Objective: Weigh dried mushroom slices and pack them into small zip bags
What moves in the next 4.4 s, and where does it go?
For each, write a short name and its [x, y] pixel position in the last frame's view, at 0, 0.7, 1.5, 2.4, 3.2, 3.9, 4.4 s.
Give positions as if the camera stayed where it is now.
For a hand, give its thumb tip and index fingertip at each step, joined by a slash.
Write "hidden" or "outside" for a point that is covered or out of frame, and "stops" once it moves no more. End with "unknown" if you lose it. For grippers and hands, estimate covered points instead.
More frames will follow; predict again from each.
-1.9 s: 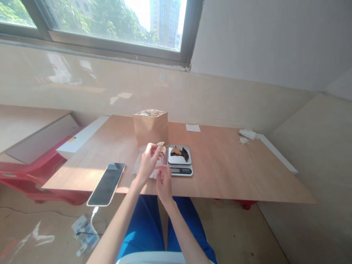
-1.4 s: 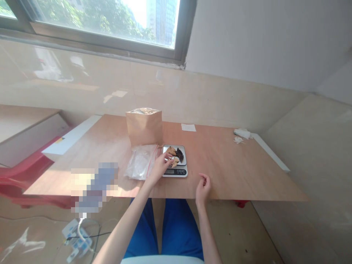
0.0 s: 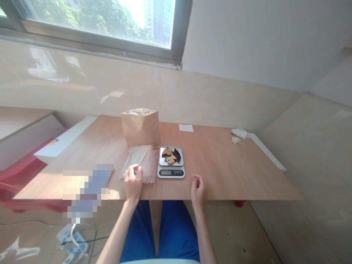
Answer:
clear zip bag with red seal: [140, 163] [158, 163] [150, 170] [151, 168] [148, 163] stops
pale dried mushroom slice: [171, 160] [171, 160] [171, 160] [154, 152] hidden hidden hidden
left hand: [139, 169]/[138, 169] [141, 168]/[138, 175] [146, 157]/[142, 158] [146, 162]/[144, 157] [144, 151]/[143, 155] [145, 149]/[143, 153] [140, 153]/[139, 156]
right hand: [195, 178]/[192, 177] [174, 164]/[172, 171] [171, 163]/[167, 158] [156, 152]/[151, 154] [169, 165]/[163, 164] [170, 148]/[168, 145] [168, 153]/[165, 152]

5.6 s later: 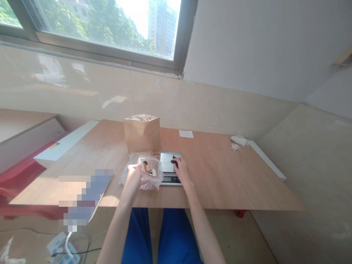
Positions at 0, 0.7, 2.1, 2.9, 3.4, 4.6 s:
clear zip bag with red seal: hidden [154, 173] [166, 174] [162, 180] [165, 181] [167, 179]
tan and black dried mushroom slices: hidden [154, 168] [167, 177] [162, 184] [165, 185] [167, 184]
right hand: [175, 164]/[171, 161] [160, 165]/[150, 160] [180, 164]/[172, 167] [173, 181]/[169, 176] [184, 170]/[180, 175] [187, 170]/[184, 174]

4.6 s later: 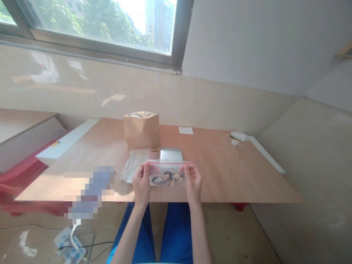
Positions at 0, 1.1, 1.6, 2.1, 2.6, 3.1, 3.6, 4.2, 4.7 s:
clear zip bag with red seal: [167, 174] [168, 176] [167, 176] [168, 176] [167, 176] [165, 174] [162, 177] [160, 180] [157, 176]
tan and black dried mushroom slices: [167, 178] [168, 178] [167, 178] [168, 178] [167, 179] [165, 177] [163, 178] [159, 182] [157, 178]
left hand: [149, 163]/[154, 168] [159, 168]/[159, 169] [158, 169]/[157, 168] [161, 170]/[161, 171] [162, 171]/[163, 172] [162, 169]/[162, 170] [160, 167]/[160, 173] [155, 167]/[157, 169] [149, 165]/[151, 168]
right hand: [186, 165]/[183, 169] [183, 167]/[180, 168] [176, 169]/[176, 172] [173, 170]/[173, 172] [171, 172]/[169, 172] [171, 168]/[170, 171] [163, 169]/[160, 171] [162, 167]/[160, 172] [161, 164]/[162, 172]

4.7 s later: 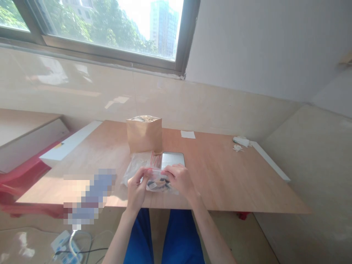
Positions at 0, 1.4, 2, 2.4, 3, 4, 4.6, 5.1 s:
brown paper pouch: [145, 135] [145, 135] [148, 151] [147, 152] [147, 151] [149, 144] [149, 147] [150, 148]
clear zip bag with red seal: [159, 182] [212, 172] [211, 159] stops
tan and black dried mushroom slices: [159, 184] [212, 173] [211, 160] stops
handful of dried mushroom slices: hidden hidden hidden hidden [150, 161] [173, 148] [175, 160] [176, 159]
left hand: [151, 170]/[153, 173] [138, 120]/[136, 114] [132, 152]/[133, 149] [139, 164]/[141, 159] [141, 159]/[143, 154] [137, 143]/[138, 141] [137, 146]/[138, 145] [140, 156]/[141, 153]
right hand: [163, 169]/[164, 177] [202, 175]/[209, 168] [152, 165]/[143, 163] [141, 158]/[142, 155] [154, 165]/[145, 155] [174, 150]/[171, 145] [179, 159]/[178, 153] [179, 158]/[179, 156]

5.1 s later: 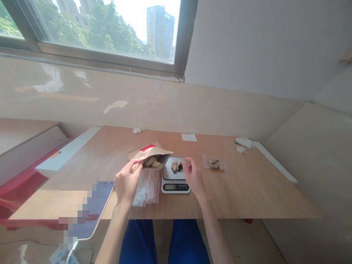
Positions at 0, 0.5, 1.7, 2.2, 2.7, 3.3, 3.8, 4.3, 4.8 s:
pale dark-edged mushroom slices: hidden hidden [158, 173] [192, 174] [193, 178] [177, 181] [173, 173] stops
left hand: [141, 164]/[142, 161] [145, 169]/[146, 165] [147, 170]/[148, 166] [140, 170]/[140, 166] [140, 170]/[140, 166] [141, 171]/[141, 167] [142, 171]/[142, 167] [142, 173]/[142, 169] [140, 168]/[140, 165]

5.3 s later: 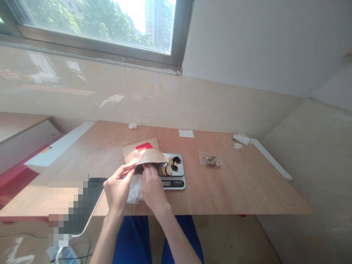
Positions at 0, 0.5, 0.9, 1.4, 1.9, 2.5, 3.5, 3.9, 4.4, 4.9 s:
brown paper pouch: [144, 155] [145, 154] [144, 154] [143, 156] [139, 137] [138, 132] stops
clear zip bag with red seal: hidden hidden hidden hidden hidden hidden hidden [136, 176] [137, 175] [157, 165]
pale dried mushroom slice: hidden hidden hidden hidden [189, 178] [180, 168] [183, 165] [178, 169] stops
dark-edged dried mushroom slice: hidden hidden hidden hidden [188, 177] hidden [195, 173] stops
left hand: [135, 168]/[134, 163] [136, 169]/[136, 164] [135, 167]/[134, 163] [133, 164]/[133, 160] [124, 135]/[114, 130] [170, 163]/[171, 157] [165, 168]/[164, 163] [156, 168]/[154, 166] [146, 176]/[144, 181] [158, 177]/[155, 181]
right hand: [146, 174]/[141, 164] [139, 163]/[139, 156] [146, 167]/[140, 166] [160, 169]/[157, 166] [191, 173]/[190, 172] [179, 167]/[178, 167] [181, 165]/[184, 162] [181, 168]/[182, 163] [193, 176]/[189, 170] [166, 177]/[162, 174]

